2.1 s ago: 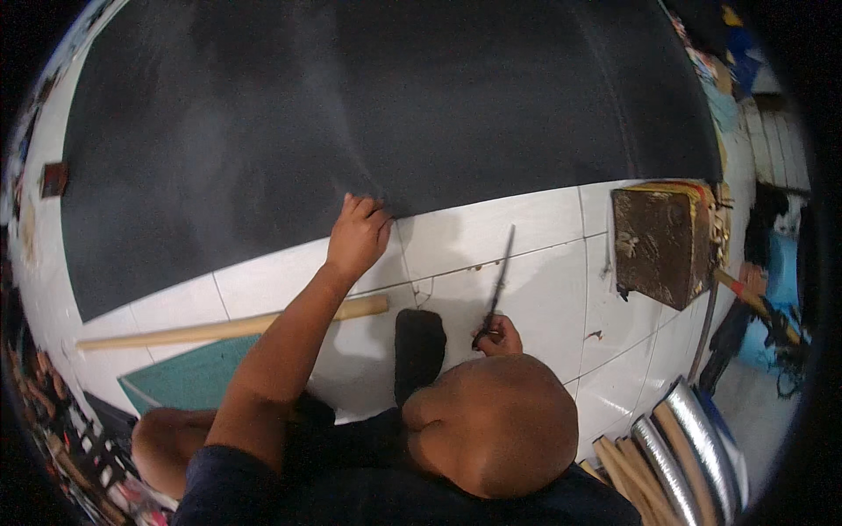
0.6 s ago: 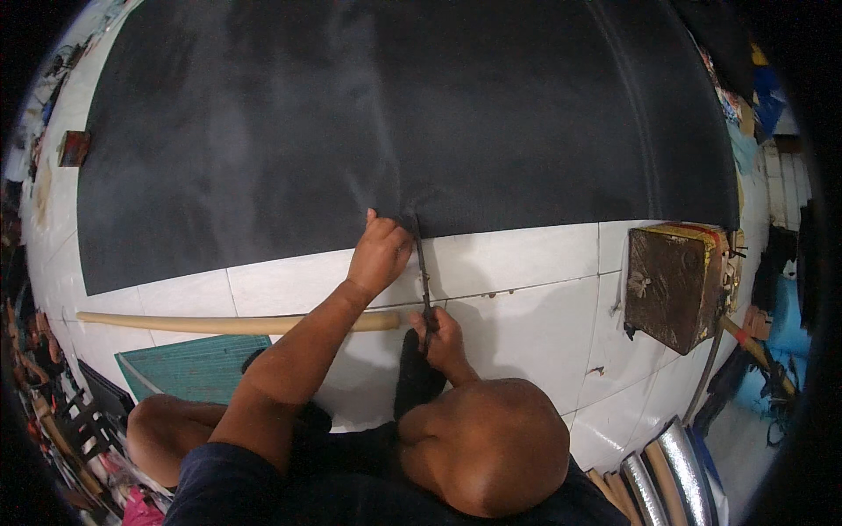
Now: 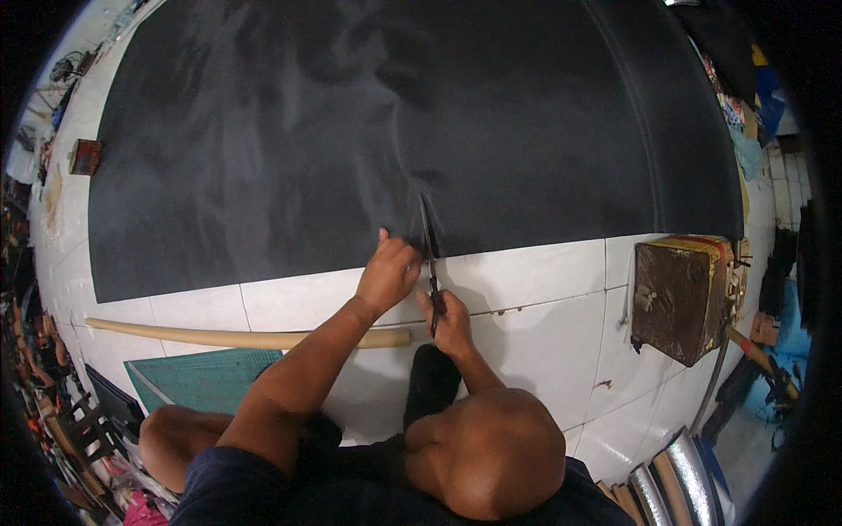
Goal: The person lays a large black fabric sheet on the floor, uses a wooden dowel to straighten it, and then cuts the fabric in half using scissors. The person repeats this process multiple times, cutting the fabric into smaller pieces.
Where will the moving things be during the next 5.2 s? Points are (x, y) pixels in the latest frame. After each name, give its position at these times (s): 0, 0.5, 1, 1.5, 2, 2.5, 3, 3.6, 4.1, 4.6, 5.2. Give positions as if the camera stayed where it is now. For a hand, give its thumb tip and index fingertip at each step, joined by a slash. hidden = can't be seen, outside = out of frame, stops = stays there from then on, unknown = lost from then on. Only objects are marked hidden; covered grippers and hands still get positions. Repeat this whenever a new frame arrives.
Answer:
large black-handled scissors: (432, 263) (431, 226) (428, 206) (418, 183) (413, 116) (399, 60) (396, 23) (398, 26) (397, 35) outside outside
left hand: (414, 264)/(414, 259) (416, 264)/(416, 250) (411, 269)/(417, 256) (407, 276)/(417, 258) (408, 284)/(418, 262) (409, 284)/(418, 264) (412, 286)/(420, 267) (386, 86)/(367, 69) (388, 102)/(367, 84) (388, 110)/(367, 91) (390, 114)/(371, 98)
right hand: (419, 295)/(430, 310) (418, 252)/(428, 273) (418, 227)/(428, 252) (407, 203)/(419, 230) (398, 131)/(410, 158) (388, 67)/(397, 94) (383, 28)/(392, 50) (387, 35)/(395, 56) (384, 43)/(396, 62) (381, 4)/(392, 22) outside

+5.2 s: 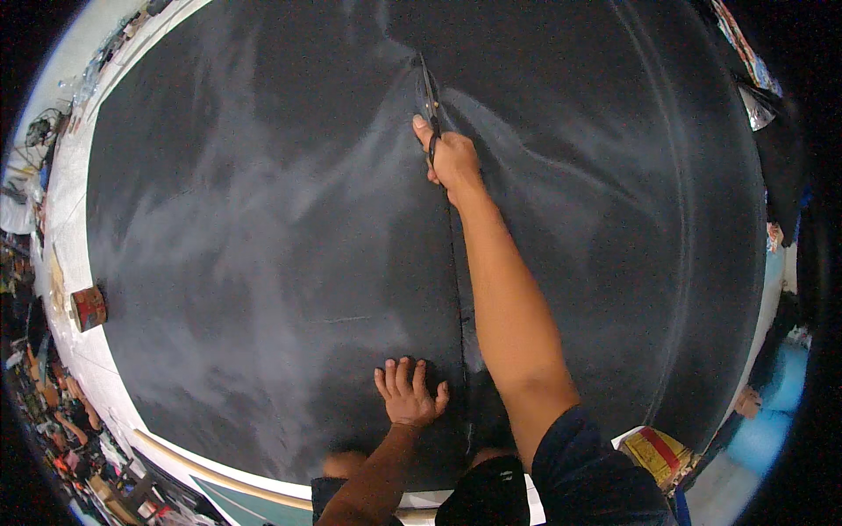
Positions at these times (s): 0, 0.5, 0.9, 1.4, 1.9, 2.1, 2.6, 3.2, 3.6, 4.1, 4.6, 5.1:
large black-handled scissors: (432, 108) (423, 103) (425, 88) (407, 17) outside outside outside (550, 278) (572, 278) (566, 492) (545, 485) (539, 496)
large black fabric sheet: (566, 217) (566, 217) (566, 217) (566, 217) (566, 217) (566, 217) (566, 217) (566, 217) (566, 217) (566, 217) (566, 217) (592, 264)
left hand: (441, 382)/(421, 364) (383, 139)/(355, 116) (389, 133)/(360, 105) (389, 144)/(360, 117) (391, 159)/(363, 130) (393, 158)/(364, 130) (395, 157)/(366, 129) (395, 131)/(365, 104) (294, 317)/(269, 297) (301, 433)/(307, 432) (307, 447)/(315, 438) (289, 459)/(287, 451)
right hand: (415, 125)/(432, 157) (412, 126)/(425, 156) (416, 119)/(430, 150) (400, 41)/(414, 67) outside/(401, 15) outside outside (535, 303)/(563, 294) (542, 301)/(571, 293) (542, 493)/(549, 492) (524, 485)/(528, 485) (488, 448)/(496, 436)

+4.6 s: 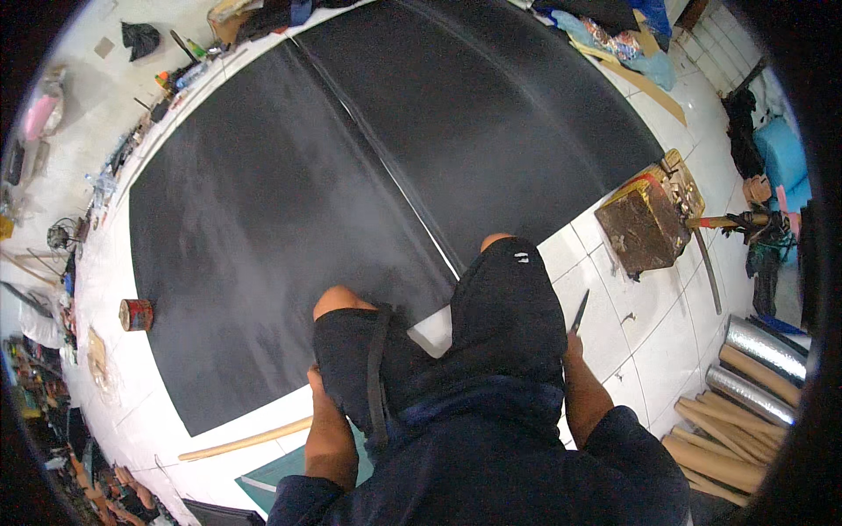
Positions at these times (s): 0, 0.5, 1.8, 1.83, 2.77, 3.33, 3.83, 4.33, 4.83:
large black fabric sheet: (480, 125) (487, 138) outside outside outside (156, 74) (91, 140) (72, 228) (135, 264)
left hand: (329, 355)/(337, 352) (319, 388)/(319, 393) outside outside (204, 40)/(212, 41) (112, 110)/(121, 107) (77, 185)/(85, 178) (64, 241)/(70, 232) (102, 249)/(111, 254)
right hand: (563, 335)/(570, 338) (472, 268)/(468, 251) outside outside (213, 196)/(231, 207) (97, 302)/(102, 308) (62, 348)/(65, 358) (75, 391)/(75, 391) (134, 399)/(136, 396)

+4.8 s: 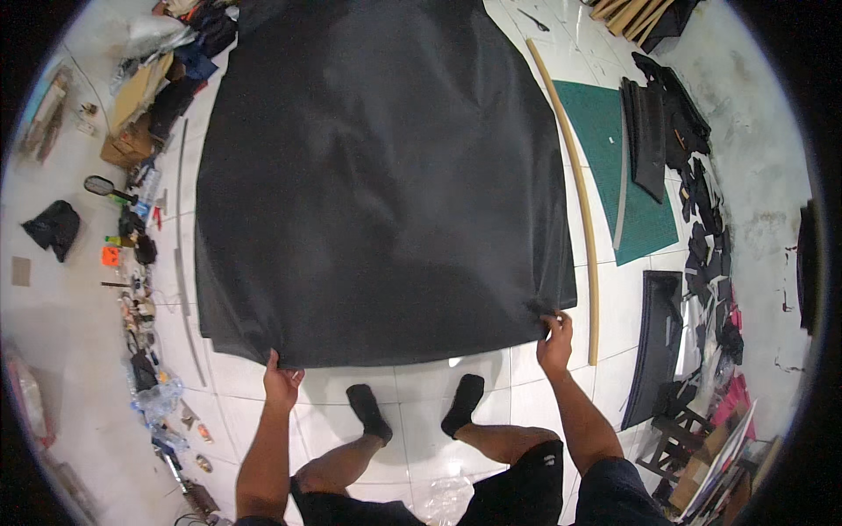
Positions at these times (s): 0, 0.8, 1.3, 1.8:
large black fabric sheet: (382, 178) (369, 168) (354, 168) (402, 198)
round cement-filled can weight: (406, 308) (406, 308) (409, 309) (419, 363)
left hand: (271, 349)/(286, 347) (270, 297)/(273, 301) (314, 295)/(322, 302) (304, 299)/(306, 298)
right hand: (545, 340)/(544, 318) (521, 286)/(526, 273) (409, 321)/(416, 303) (419, 373)/(419, 354)

